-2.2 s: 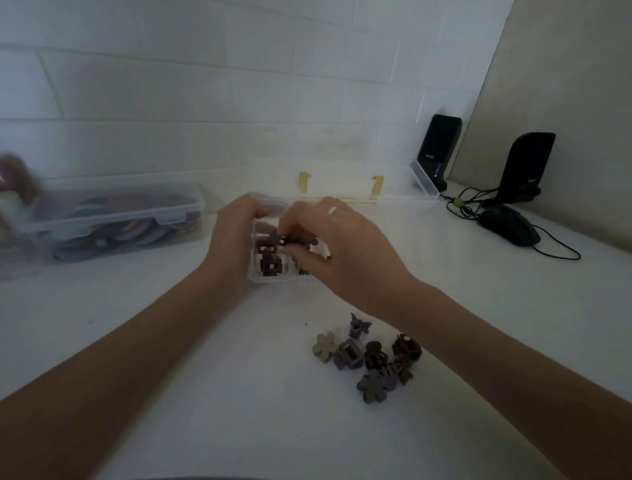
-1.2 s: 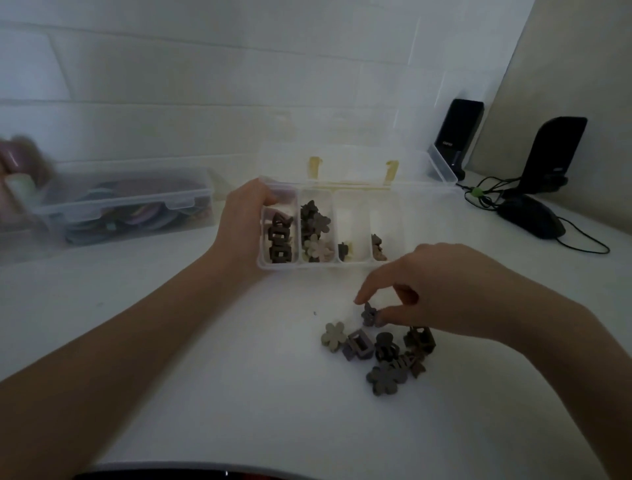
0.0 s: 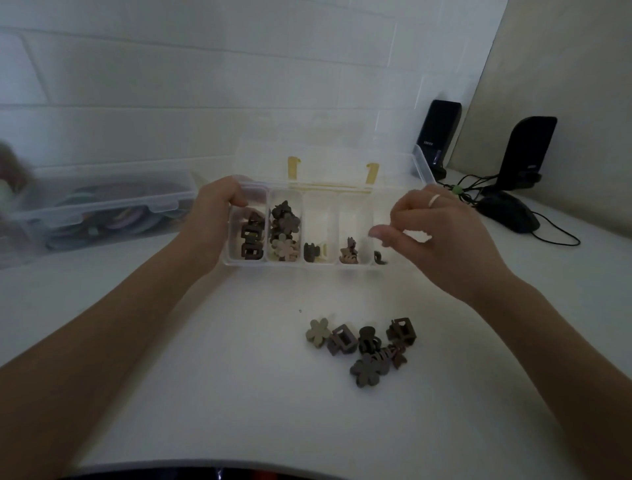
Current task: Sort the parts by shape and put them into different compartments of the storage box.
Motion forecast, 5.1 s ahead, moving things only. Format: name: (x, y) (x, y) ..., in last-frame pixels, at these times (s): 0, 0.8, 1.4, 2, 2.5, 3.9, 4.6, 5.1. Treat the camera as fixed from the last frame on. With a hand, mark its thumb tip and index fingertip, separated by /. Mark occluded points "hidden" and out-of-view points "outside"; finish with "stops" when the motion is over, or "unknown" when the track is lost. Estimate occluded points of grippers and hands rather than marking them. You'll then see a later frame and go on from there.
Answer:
clear storage box with yellow handle: (331, 226) (330, 225) (333, 227) (385, 241) (380, 239) (379, 237) (366, 238) (367, 238)
gray square hair clip: (343, 339) (343, 339) (339, 309) (295, 251) (284, 250) stops
beige flower hair clip: (318, 332) (318, 332) (318, 332) (318, 332) (316, 331) (315, 223) stops
dark rounded hair clip: (369, 340) (369, 340) (369, 340) (369, 340) (369, 340) (369, 340) (369, 340) (352, 322)
left hand: (246, 207)/(264, 202) (246, 205)/(262, 202) (249, 205)/(258, 200) (304, 205)/(313, 214) (294, 208)/(300, 218) (289, 216)/(304, 220) (283, 220)/(301, 219) (280, 218)/(297, 217)
right hand: (368, 229)/(386, 244) (332, 345)/(340, 305) (326, 327)/(329, 309) (304, 265)/(299, 262) (305, 353)/(298, 324) (339, 223)/(328, 211) (350, 347)/(350, 324) (344, 333)/(344, 315)

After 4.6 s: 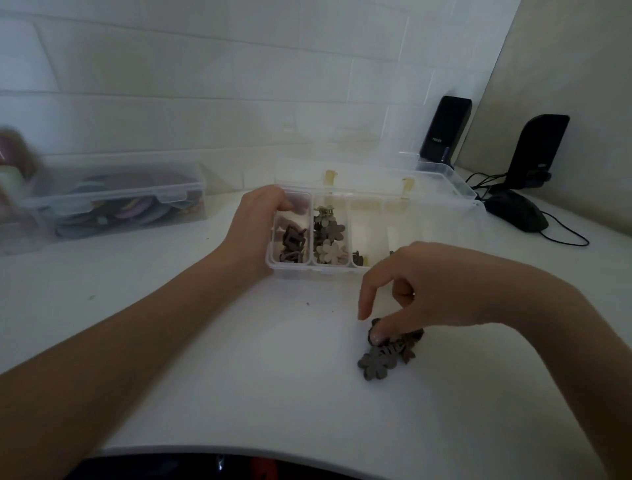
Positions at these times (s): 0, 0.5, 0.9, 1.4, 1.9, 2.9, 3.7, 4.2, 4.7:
clear storage box with yellow handle: (375, 233) (376, 232) (339, 222) (325, 221) (322, 218) (343, 221) (392, 235) (384, 233) (376, 231)
dark rounded hair clip: (377, 332) (360, 315) (395, 234) (410, 214) (404, 251) (404, 251) (404, 251) hidden hidden
dark brown square hair clip: (414, 334) (414, 334) (414, 334) (414, 334) (414, 334) (396, 261) (304, 238) (294, 247) (294, 247)
left hand: (292, 212)/(310, 212) (289, 211)/(306, 210) (259, 203)/(280, 199) (239, 201)/(262, 192) (237, 200)/(254, 191) (263, 205)/(280, 201) (305, 215)/(316, 214) (303, 206)/(312, 211) (291, 211)/(305, 212)
right hand: (359, 339)/(358, 318) (352, 326)/(353, 308) (390, 237)/(398, 229) (406, 211)/(417, 210) (399, 231)/(406, 237) (369, 277)/(373, 279) (317, 237)/(313, 229) (324, 246)/(334, 256) (360, 374)/(358, 343)

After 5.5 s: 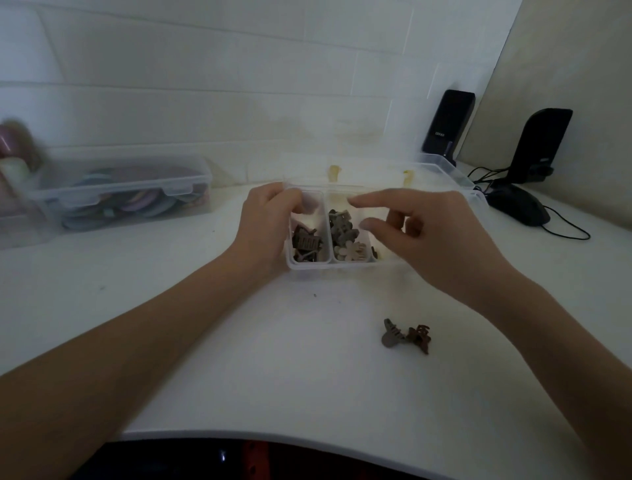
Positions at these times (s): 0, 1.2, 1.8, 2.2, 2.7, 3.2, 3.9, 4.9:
clear storage box with yellow handle: (385, 226) (377, 230) (372, 231) (372, 227) (366, 222) (371, 224) (364, 222) (351, 221)
gray rabbit-shaped hair clip: (392, 335) (392, 335) (393, 337) (397, 221) hidden hidden (407, 194) (381, 249)
left hand: (306, 205)/(316, 210) (293, 198)/(308, 207) (296, 206)/(309, 212) (295, 198)/(303, 200) (283, 201)/(297, 190) (286, 207)/(308, 194) (276, 203)/(303, 190) (270, 194)/(289, 188)
right hand: (363, 220)/(347, 203) (345, 273)/(358, 270) (365, 341)/(377, 333) (379, 222)/(380, 219) (389, 225)/(356, 234) (395, 222)/(362, 217) (401, 199)/(404, 195) (412, 230)/(372, 239)

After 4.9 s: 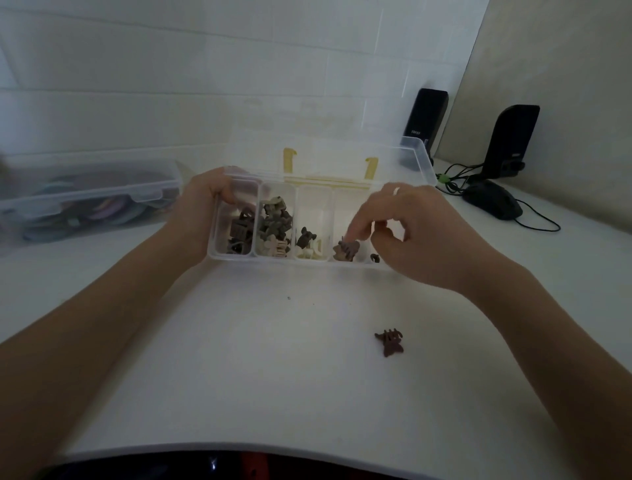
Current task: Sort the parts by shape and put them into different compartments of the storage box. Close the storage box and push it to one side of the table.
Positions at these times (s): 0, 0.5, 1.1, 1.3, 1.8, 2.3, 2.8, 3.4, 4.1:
clear storage box with yellow handle: (324, 222) (323, 222) (329, 220) (330, 218) (330, 221) (331, 222) (327, 227) (328, 227) (337, 228)
brown butterfly hair clip: (390, 342) (397, 332) (298, 189) (311, 181) (319, 196) (409, 210) (398, 211) (377, 257) hidden
left hand: (240, 197)/(259, 191) (237, 202)/(261, 191) (250, 197)/(264, 194) (250, 199)/(266, 195) (248, 200)/(263, 197) (247, 199)/(268, 193) (240, 197)/(264, 191) (245, 195)/(264, 186) (244, 153)/(260, 150)
right hand: (382, 228)/(343, 239) (368, 330)/(379, 320) (294, 198)/(296, 174) (315, 191)/(300, 159) (321, 205)/(314, 175) (406, 217)/(397, 207) (398, 216)/(399, 207) (435, 184)/(441, 162) (445, 185)/(422, 186)

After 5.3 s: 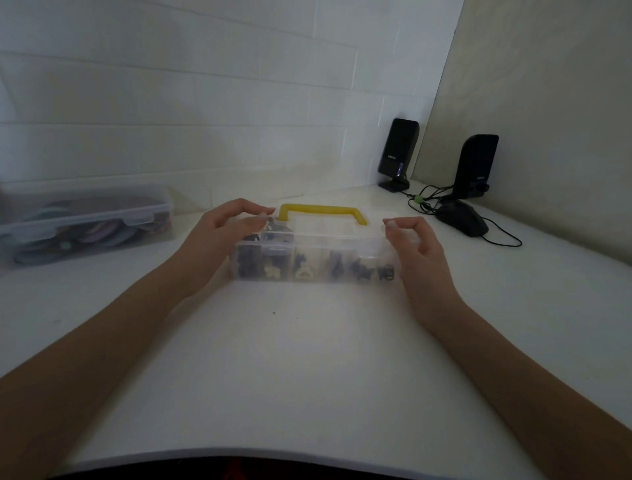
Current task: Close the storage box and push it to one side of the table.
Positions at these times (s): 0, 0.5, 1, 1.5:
clear storage box with yellow handle: (316, 247) (322, 244) (310, 224) (239, 196)
left hand: (272, 220)/(275, 217) (285, 256)/(273, 215) (265, 233)/(268, 202) (192, 221)/(198, 193)
right hand: (390, 224)/(388, 226) (365, 248)/(391, 226) (347, 227)/(357, 198) (285, 179)/(290, 174)

